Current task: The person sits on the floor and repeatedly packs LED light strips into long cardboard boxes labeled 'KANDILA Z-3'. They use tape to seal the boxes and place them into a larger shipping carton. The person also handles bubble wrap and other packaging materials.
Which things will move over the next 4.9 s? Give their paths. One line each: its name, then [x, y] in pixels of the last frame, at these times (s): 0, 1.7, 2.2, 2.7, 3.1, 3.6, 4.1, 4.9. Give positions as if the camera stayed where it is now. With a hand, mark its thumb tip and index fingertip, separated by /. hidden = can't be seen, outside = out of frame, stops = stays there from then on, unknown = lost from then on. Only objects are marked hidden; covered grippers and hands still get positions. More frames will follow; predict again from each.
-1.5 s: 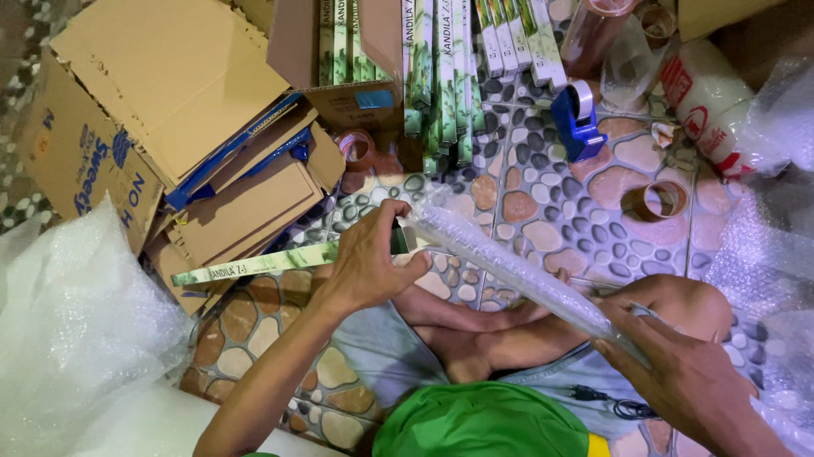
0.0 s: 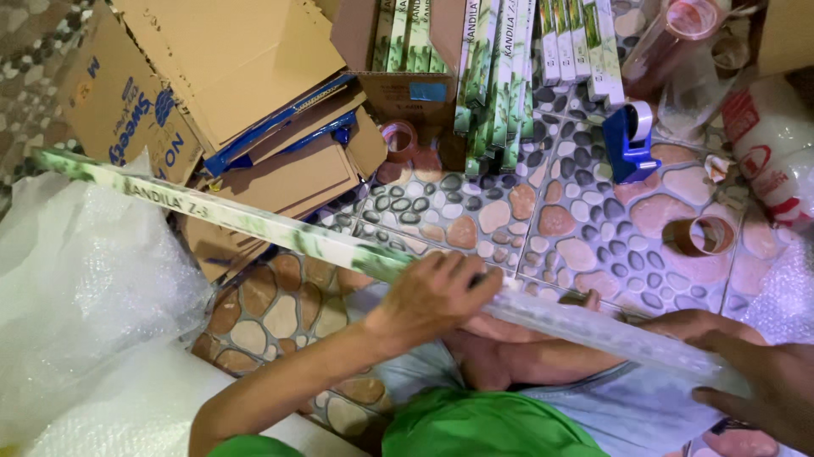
long green and white KANDILA Z-3 box: [273, 228] [53, 226] [206, 226] [165, 273] [266, 268] [262, 280] [287, 243] [310, 231]
bubble-wrapped LED tube with black cord: [560, 320] [409, 213] [483, 322] [517, 329] [648, 369] [662, 365] [529, 354] [536, 354]
left hand: [519, 319]/[494, 286] [357, 214]/[340, 204] [426, 319]/[436, 299] [471, 329]/[479, 311] [496, 353]/[498, 329] [515, 348]/[503, 330] [489, 322]/[487, 327] [478, 319]/[495, 321]
right hand: [686, 404]/[663, 357] [627, 366]/[612, 356] [695, 349]/[696, 346] [572, 353]/[568, 334] [558, 358]/[563, 346] [554, 329]/[554, 351] [549, 375]/[543, 342] [596, 385]/[587, 358]

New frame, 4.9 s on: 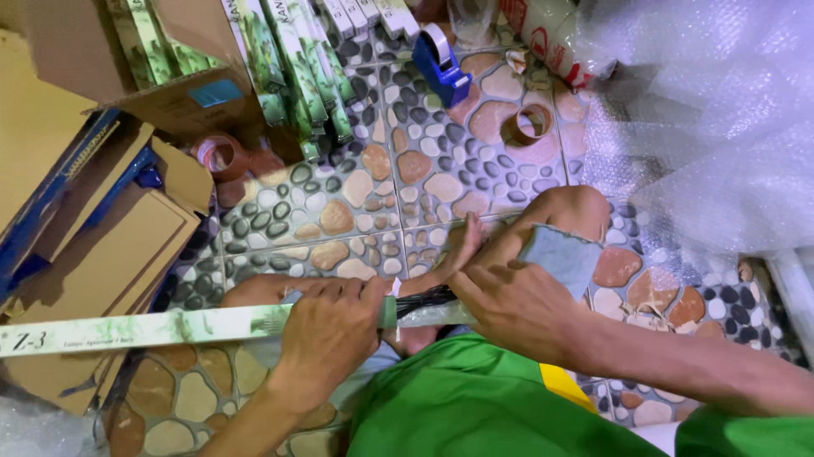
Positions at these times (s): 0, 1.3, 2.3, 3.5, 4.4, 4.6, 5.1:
long green and white KANDILA Z-3 box: [102, 333] [213, 276] [249, 316] [223, 327] [205, 319] [201, 325] [192, 333]
bubble-wrapped LED tube with black cord: [426, 311] [442, 333] hidden hidden hidden hidden hidden
left hand: [357, 311]/[373, 305] [401, 349]/[425, 284] [433, 399]/[434, 383] [418, 367]/[417, 327] [420, 316]/[403, 307] [413, 329]/[397, 321] [443, 390]/[403, 332]
right hand: [485, 310]/[467, 291] [471, 366]/[447, 312] [420, 362]/[421, 367] [429, 350]/[441, 346] [434, 335]/[417, 315] [437, 336]/[408, 322] [423, 352]/[405, 343]

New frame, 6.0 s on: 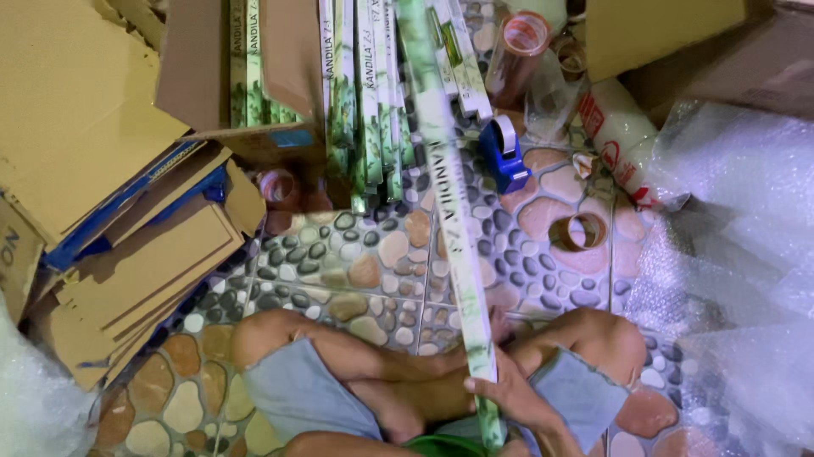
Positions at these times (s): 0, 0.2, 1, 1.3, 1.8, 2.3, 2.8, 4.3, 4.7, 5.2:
long green and white KANDILA Z-3 box: [452, 209] [471, 152] [364, 74] [372, 84] [377, 63] [378, 68] [378, 68] [378, 68] hidden hidden
bunch of bubble wrap sheets: hidden hidden hidden hidden hidden outside outside [378, 365] [336, 303] [203, 387]
long bubble wrap sheet: hidden hidden hidden hidden hidden hidden hidden [523, 342] [481, 314] [454, 284]
right hand: [465, 391]/[465, 381] [453, 300]/[460, 278] [340, 145]/[369, 120] [368, 163]/[402, 146] [378, 141]/[404, 120] [726, 269]/outside outside [482, 395]/[469, 379] [517, 333]/[544, 263] [485, 294]/[483, 284]

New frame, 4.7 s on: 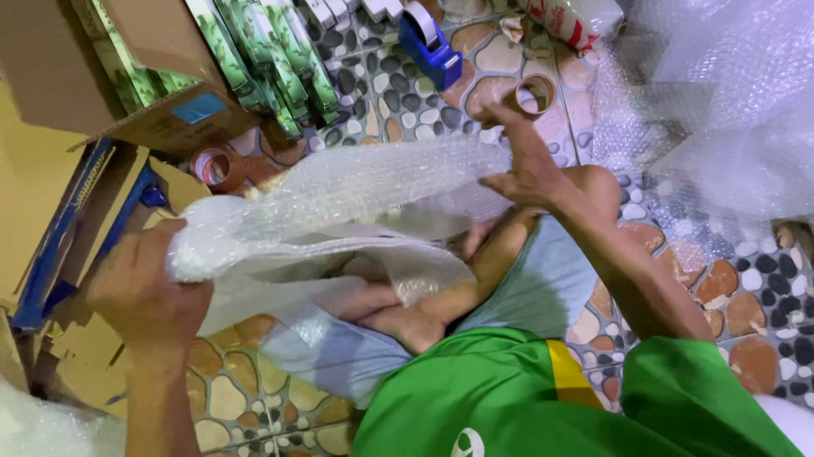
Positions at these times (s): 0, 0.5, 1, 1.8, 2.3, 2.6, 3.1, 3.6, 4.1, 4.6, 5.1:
bunch of bubble wrap sheets: [305, 235] [221, 361] [164, 447] [199, 403] stops
long bubble wrap sheet: [432, 178] [420, 184] [421, 181] [374, 193] [358, 202] [351, 199] [382, 197] stops
long green and white KANDILA Z-3 box: hidden hidden hidden hidden [53, 11] [64, 5] [63, 89] [99, 290] [224, 327] [277, 367] [268, 367]
long green and white KANDILA Z-3 box: hidden hidden hidden hidden [67, 6] outside [53, 94] [86, 333] [228, 357] [279, 393] [274, 402]
right hand: [478, 190]/[485, 113] [451, 181]/[445, 171] [456, 209]/[439, 181] [408, 138]/[407, 115] [105, 101]/[96, 56] [151, 110]/[130, 47] [237, 231]/[238, 162] [371, 305]/[356, 255] [486, 247]/[473, 224] [466, 342]/[455, 314] [452, 327]/[446, 301]

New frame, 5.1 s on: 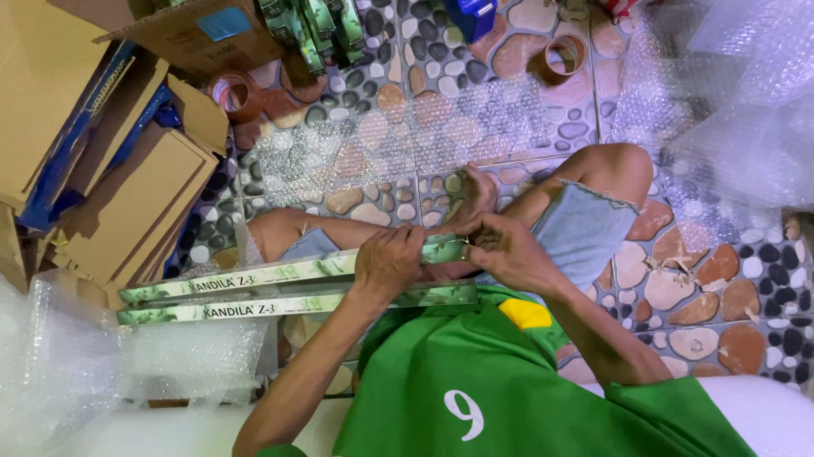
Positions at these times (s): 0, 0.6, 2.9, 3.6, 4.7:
long green and white KANDILA Z-3 box: [280, 273] [244, 285] [217, 264] [205, 290] [211, 292]
black LED tube with cord: hidden hidden [560, 242] [705, 243] [407, 151]
left hand: [420, 254]/[415, 252] [374, 285]/[374, 277] [451, 276]/[446, 241] [407, 313]/[400, 226] [110, 189]/[108, 194]
right hand: [461, 259]/[457, 236] [436, 312]/[428, 304] [580, 283]/[590, 202] [745, 147]/[766, 158] [455, 157]/[457, 146]

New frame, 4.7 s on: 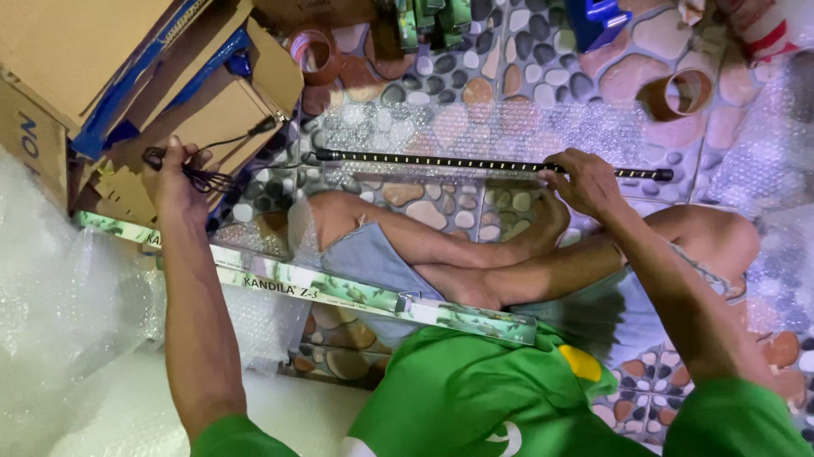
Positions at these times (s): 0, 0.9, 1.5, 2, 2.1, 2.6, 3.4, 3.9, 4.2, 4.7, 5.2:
long bubble wrap sheet: [483, 142] [483, 142] [493, 139] [509, 139] [510, 140] [507, 151] [476, 133] [447, 79] [458, 123] [492, 152] [486, 165]
black LED tube with cord: [490, 164] [478, 159] [487, 165] [503, 160] [503, 159] [503, 160] [473, 136] [445, 81] [455, 124] [489, 153] [482, 166]
blue tape dispenser: [595, 20] [595, 20] [595, 20] [595, 20] [595, 20] [595, 20] [595, 20] [599, 14] [585, 73] [613, 62] [613, 62]
left hand: [171, 136]/[167, 139] [470, 172]/[477, 150] [488, 187]/[479, 163] [478, 158]/[471, 158] [481, 152]/[473, 156] [495, 158]/[465, 156] [455, 150]/[451, 145] [401, 185]/[385, 191] [435, 214]/[425, 209] [464, 225]/[449, 228] [477, 236]/[442, 260]
right hand: [535, 178]/[540, 166] [520, 180]/[528, 157] [525, 174]/[518, 163] [585, 175]/[594, 164] [588, 175]/[598, 162] [598, 158]/[624, 161] [551, 133]/[552, 131] [593, 56]/[617, 40] [601, 104]/[601, 103] [615, 95]/[613, 114] [599, 99]/[609, 95]

